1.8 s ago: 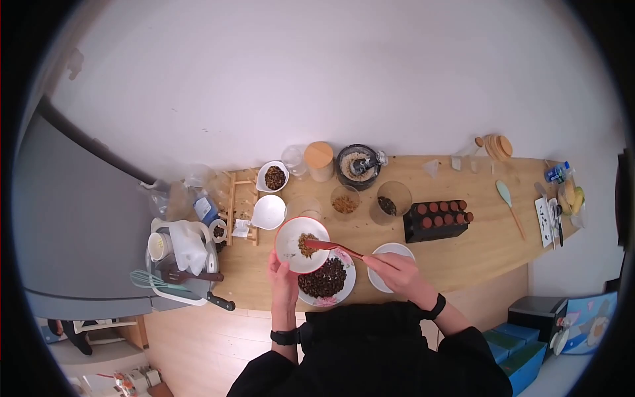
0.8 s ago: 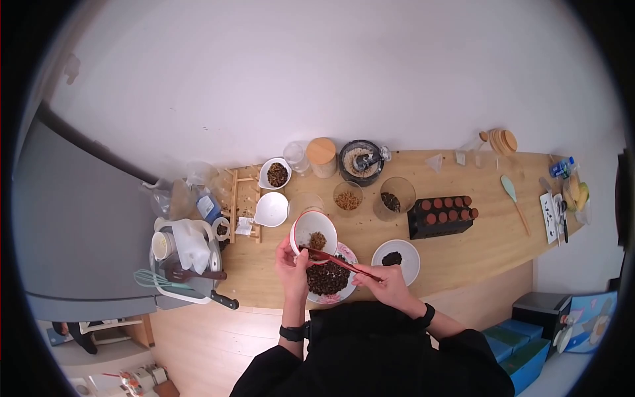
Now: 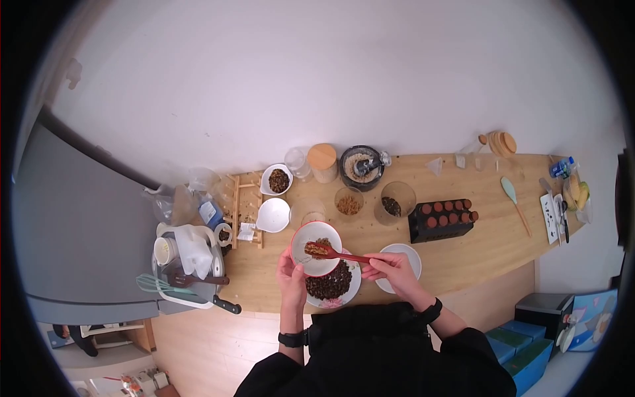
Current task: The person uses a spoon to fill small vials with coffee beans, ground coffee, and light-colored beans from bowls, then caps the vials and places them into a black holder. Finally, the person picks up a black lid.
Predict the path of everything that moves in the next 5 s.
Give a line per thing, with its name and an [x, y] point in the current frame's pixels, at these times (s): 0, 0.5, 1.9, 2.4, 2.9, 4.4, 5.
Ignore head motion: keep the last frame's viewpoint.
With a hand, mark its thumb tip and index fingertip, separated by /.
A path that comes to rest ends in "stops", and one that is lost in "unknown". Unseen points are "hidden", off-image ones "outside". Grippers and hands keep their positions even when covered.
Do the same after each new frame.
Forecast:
small white bowl with red rim: [316, 248] [301, 248] [312, 242] [310, 241] [311, 245] [321, 264] [363, 247]
red wooden spoon: [344, 256] [374, 215] [339, 263] [338, 268] [339, 263] [383, 212] [453, 254]
left hand: [303, 264]/[293, 245] [288, 262]/[284, 250] [305, 255]/[293, 238] [298, 250]/[288, 236] [296, 256]/[291, 242] [304, 273]/[311, 260] [344, 247]/[349, 237]
right hand: [373, 260]/[364, 256] [393, 226]/[389, 220] [364, 280]/[358, 269] [356, 280]/[350, 270] [363, 270]/[354, 265] [397, 231]/[396, 220] [459, 286]/[463, 274]

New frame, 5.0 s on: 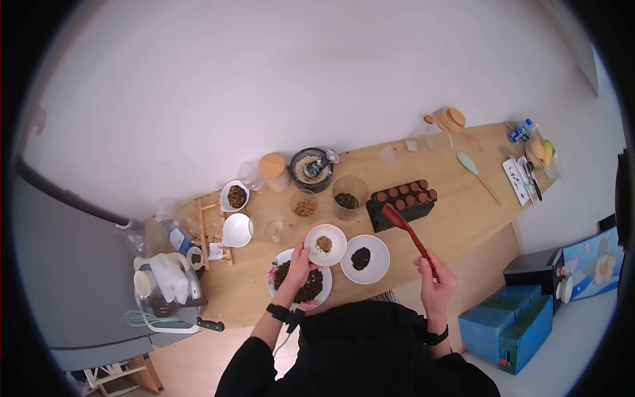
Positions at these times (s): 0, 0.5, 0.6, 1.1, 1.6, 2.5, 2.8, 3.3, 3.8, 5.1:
red wooden spoon: [411, 233] [449, 237] [451, 235] [425, 224] [367, 243] [310, 273] [306, 253] [301, 267] [299, 247] [289, 270]
floral plate of coffee beans: [303, 281] [303, 281] [303, 281] [303, 281] [297, 282] [285, 283] [278, 280] [269, 277] [264, 276] [255, 274]
left hand: [307, 248]/[311, 238] [315, 239]/[318, 228] [315, 238]/[317, 228] [286, 300]/[269, 292] [292, 307]/[283, 297] [278, 317]/[260, 298] [271, 316]/[253, 296] [267, 314]/[252, 296] [263, 311]/[249, 294] [254, 307]/[240, 291]
right hand: [424, 263]/[426, 250] [460, 266]/[462, 255] [464, 262]/[465, 251] [451, 240]/[448, 230] [401, 242]/[394, 235] [338, 278]/[327, 269] [337, 263]/[329, 253] [326, 260]/[317, 257] [323, 239]/[315, 237] [309, 270]/[302, 263]

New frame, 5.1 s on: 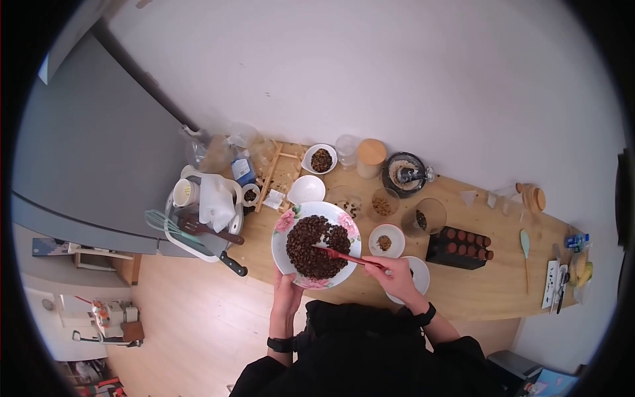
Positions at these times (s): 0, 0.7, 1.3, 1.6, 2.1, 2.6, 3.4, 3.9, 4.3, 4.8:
red wooden spoon: [350, 258] [366, 231] [366, 217] [357, 247] [344, 251] [373, 212] [355, 252] [354, 245] [371, 212] [353, 232]
floral plate of coffee beans: [316, 245] [315, 242] [304, 248] [310, 244] [313, 242] [304, 245] [320, 249] [322, 247] [310, 248] [309, 248]
right hand: [368, 268]/[365, 257] [391, 239]/[383, 234] [379, 237]/[379, 226] [375, 264]/[372, 253] [370, 254]/[363, 251] [389, 223]/[385, 217] [370, 264]/[366, 253] [379, 252]/[372, 246] [390, 221]/[387, 215] [373, 249]/[371, 238]

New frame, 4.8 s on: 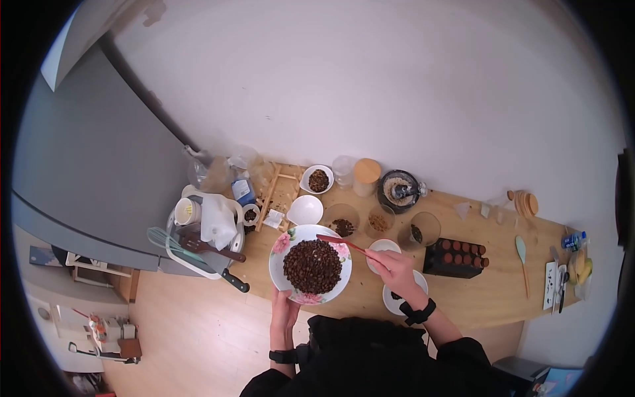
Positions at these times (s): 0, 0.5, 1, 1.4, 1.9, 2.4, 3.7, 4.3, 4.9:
red wooden spoon: [352, 246] [351, 275] [355, 260] [369, 229] [355, 251] [348, 275] [351, 244] [351, 273] [368, 227]
right hand: [372, 262]/[369, 251] [369, 278]/[363, 273] [381, 263]/[374, 259] [388, 235]/[383, 230] [379, 264]/[376, 254] [369, 281]/[363, 275] [372, 261]/[370, 251] [372, 279]/[365, 273] [384, 237]/[381, 229]

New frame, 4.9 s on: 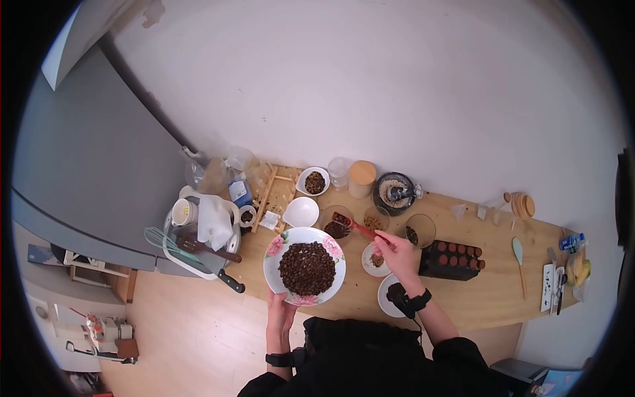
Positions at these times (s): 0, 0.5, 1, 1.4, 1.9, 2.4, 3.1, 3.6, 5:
red wooden spoon: [362, 228] [352, 247] [346, 274] [343, 268] [360, 237] [352, 245] [342, 273] [362, 230] [355, 258]
right hand: [378, 238]/[375, 231] [370, 264]/[368, 252] [364, 283]/[359, 275] [366, 273]/[360, 268] [381, 244]/[376, 239] [368, 263]/[367, 251] [366, 277]/[359, 272] [380, 241]/[377, 234] [379, 263]/[371, 258]

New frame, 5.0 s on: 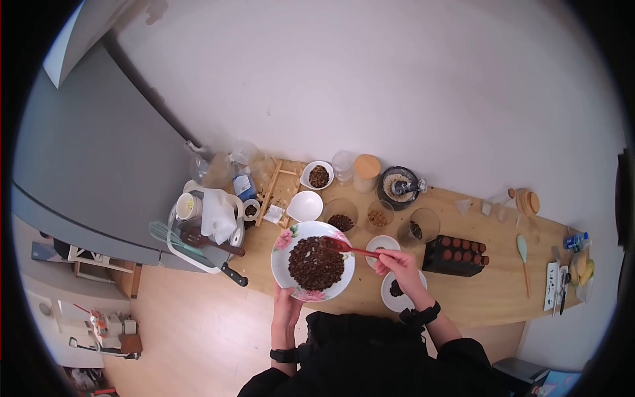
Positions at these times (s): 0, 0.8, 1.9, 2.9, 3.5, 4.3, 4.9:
red wooden spoon: [359, 251] [355, 265] [362, 225] [341, 272] [364, 232] [354, 258] [348, 270]
right hand: [383, 256]/[375, 252] [372, 277]/[370, 265] [372, 235]/[371, 225] [365, 276]/[357, 271] [385, 241]/[379, 237] [374, 267]/[370, 258] [373, 271]/[366, 267]

